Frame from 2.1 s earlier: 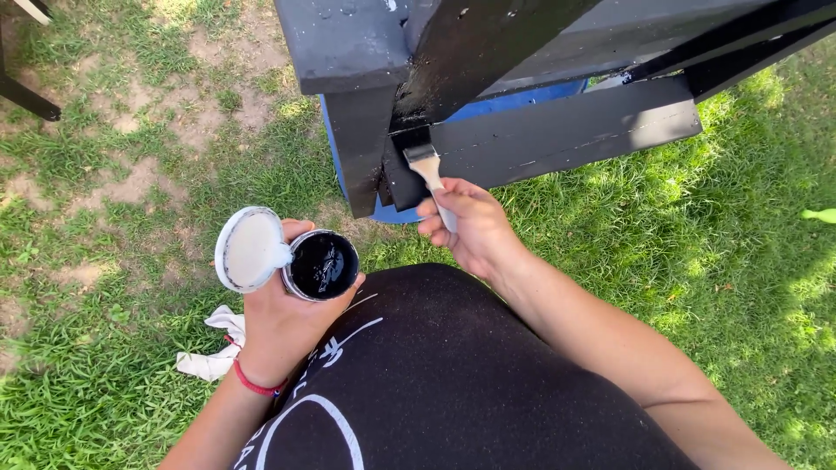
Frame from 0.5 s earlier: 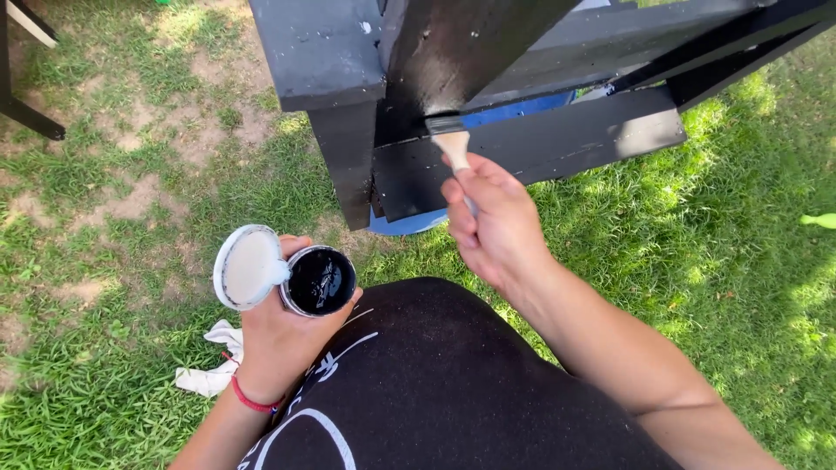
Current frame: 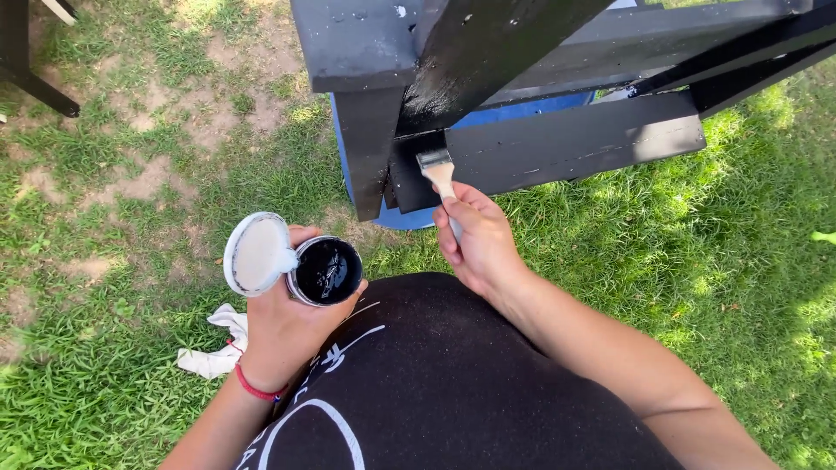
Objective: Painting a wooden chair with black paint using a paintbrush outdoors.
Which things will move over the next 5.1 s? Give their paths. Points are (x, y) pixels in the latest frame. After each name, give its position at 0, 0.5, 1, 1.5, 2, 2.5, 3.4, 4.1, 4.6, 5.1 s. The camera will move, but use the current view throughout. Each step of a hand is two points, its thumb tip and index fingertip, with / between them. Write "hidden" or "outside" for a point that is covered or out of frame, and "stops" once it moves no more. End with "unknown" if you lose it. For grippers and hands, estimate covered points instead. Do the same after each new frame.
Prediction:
flat paintbrush with pale wooden handle: (443, 181) (423, 163) (574, 146) (492, 122) (498, 164) hidden (716, 26) (526, 240) (654, 273) (665, 242)
small black paint jar with white flip lid: (324, 270) (314, 278) (331, 271) (323, 267) (314, 255) (318, 255) (326, 260) (321, 262) (420, 268) (426, 295)
left hand: (360, 280)/(310, 232) (351, 287)/(306, 244) (366, 277)/(330, 243) (356, 278)/(326, 236) (341, 273)/(315, 221) (341, 277)/(321, 221) (350, 279)/(332, 228) (349, 275)/(317, 221) (444, 282)/(425, 231) (462, 302)/(430, 248)
right hand: (450, 199)/(436, 187) (427, 182)/(422, 162) (570, 212)/(549, 147) (503, 154)/(472, 129) (510, 204)/(483, 175) unknown

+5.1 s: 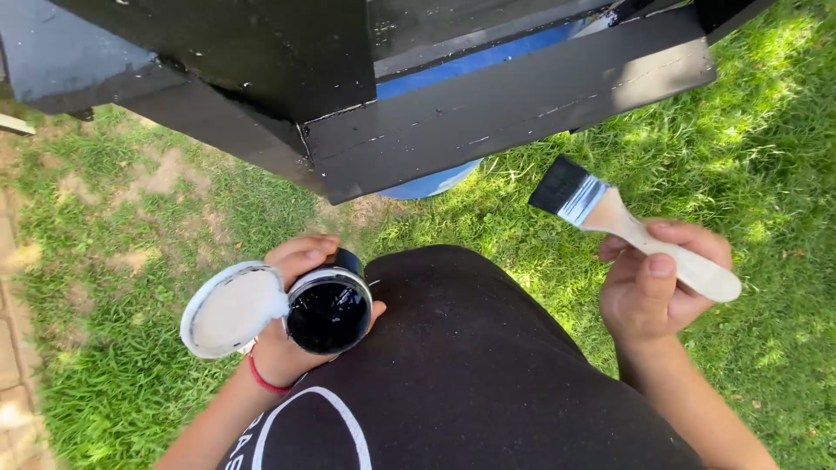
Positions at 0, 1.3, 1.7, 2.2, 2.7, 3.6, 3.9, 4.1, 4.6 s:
flat paintbrush with pale wooden handle: (622, 223) (580, 236) (664, 380) (534, 328) (469, 282) (571, 160) (542, 18) outside outside
small black paint jar with white flip lid: (327, 309) (327, 279) (399, 235) (379, 242) (382, 252) (363, 226) (320, 255) (309, 270) (294, 282)
left hand: (379, 309)/(320, 259) (375, 293)/(333, 232) (419, 249)/(386, 173) (397, 242)/(360, 181) (375, 242)/(360, 186) (401, 248)/(357, 177) (365, 267)/(316, 212) (353, 281)/(300, 227) (341, 289)/(286, 241)
right hand: (659, 264)/(664, 235) (595, 282)/(604, 257) outside/(783, 409) (564, 390)/(570, 340) (500, 323)/(511, 284) (596, 202)/(612, 172) (588, 19)/(590, 5) outside outside

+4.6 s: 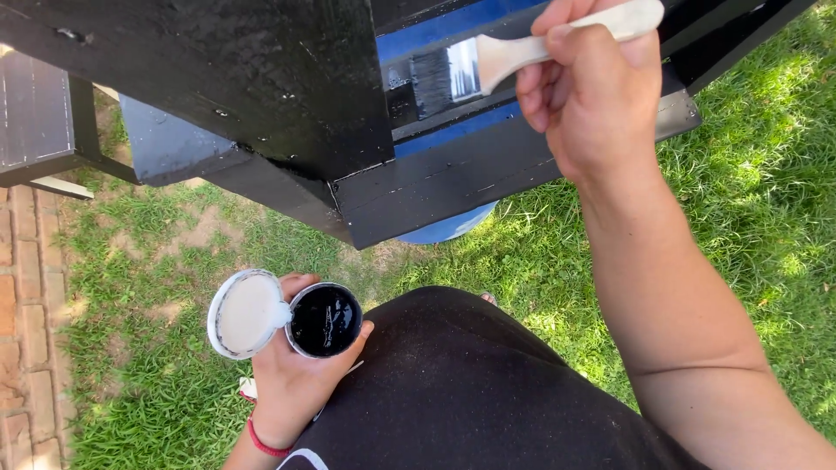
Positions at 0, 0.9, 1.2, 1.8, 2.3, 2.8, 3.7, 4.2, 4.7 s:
flat paintbrush with pale wooden handle: (516, 54) (518, 103) (525, 101) (561, 68) (604, 71) (614, 34) (707, 17) outside outside
small black paint jar with white flip lid: (321, 320) (313, 314) (310, 312) (311, 309) (308, 302) (321, 302) (338, 304) (357, 299) (370, 295)
left hand: (363, 326)/(315, 283) (355, 323)/(312, 279) (353, 321)/(311, 275) (352, 318)/(314, 272) (349, 315)/(311, 269) (366, 317)/(324, 269) (376, 316)/(346, 272) unknown
right hand: (555, 42)/(543, 33) (509, 108)/(531, 114) (531, 109)/(536, 112) (570, 48)/(575, 75) (613, 76)/(618, 100) (629, 23)/(633, 50) (730, 17)/(716, 41) outside outside

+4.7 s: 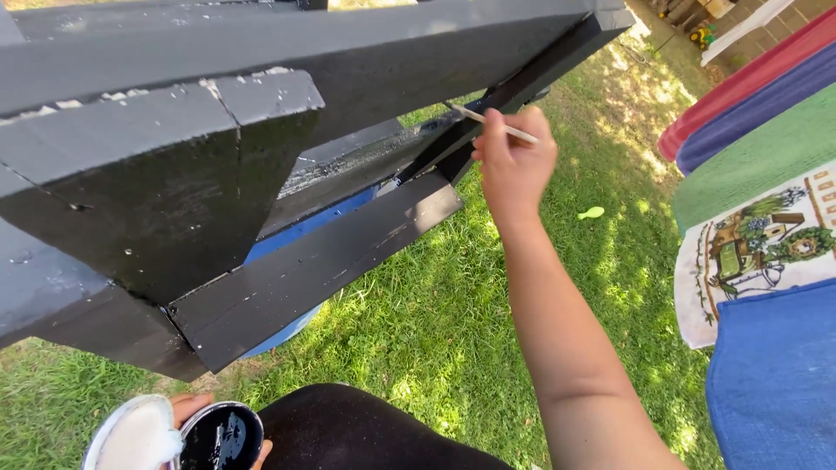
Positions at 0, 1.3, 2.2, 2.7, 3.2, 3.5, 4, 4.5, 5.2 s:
flat paintbrush with pale wooden handle: (483, 120) (453, 157) (423, 180) (359, 237) (446, 302) (461, 331) (330, 213) (371, 185) (345, 191)
small black paint jar with white flip lid: (217, 439) (226, 445) (215, 467) (219, 465) (248, 423) (310, 377) (273, 433) (254, 447) (249, 446)
left hand: (245, 451)/(218, 399) (207, 452)/(224, 402) (265, 467)/(211, 423) (262, 462)/(207, 420) (284, 419)/(230, 375) (328, 389)/(287, 335) (305, 423)/(259, 383) (295, 433)/(235, 399) (291, 434)/(231, 401)
right hand: (493, 117)/(494, 135) (472, 149)/(472, 163) (425, 184)/(428, 204) (376, 238)/(383, 245) (476, 322)/(463, 291) (500, 340)/(498, 314) (342, 212)/(339, 206) (377, 169)/(369, 174) (350, 191)/(351, 187)

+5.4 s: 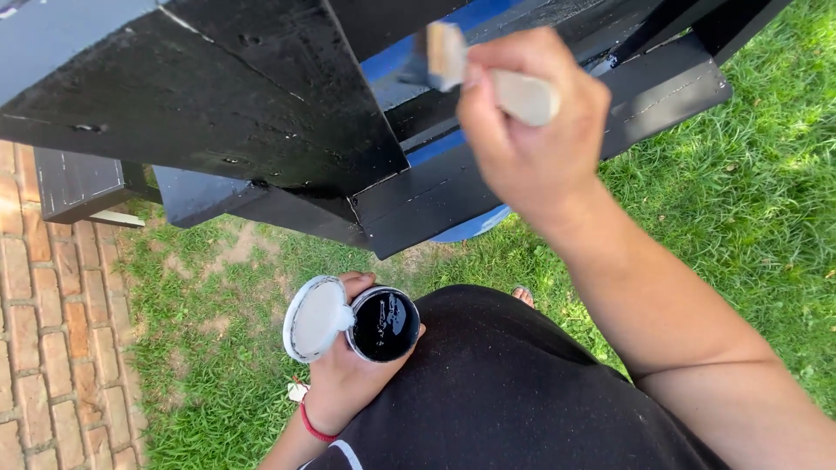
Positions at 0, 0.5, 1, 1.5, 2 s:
flat paintbrush with pale wooden handle: (470, 70) (541, 170) (504, 339) (445, 317) (545, 262)
small black paint jar with white flip lid: (381, 324) (374, 321) (399, 291) (408, 297) (392, 271)
left hand: (418, 328)/(373, 282) (411, 330)/(368, 283) (409, 289)/(370, 245) (392, 281)/(381, 253) (420, 280)/(377, 234)
right hand: (481, 64)/(478, 66) (569, 177)/(571, 166) (522, 405)/(531, 331) (446, 369)/(456, 309) (568, 284)/(564, 251)

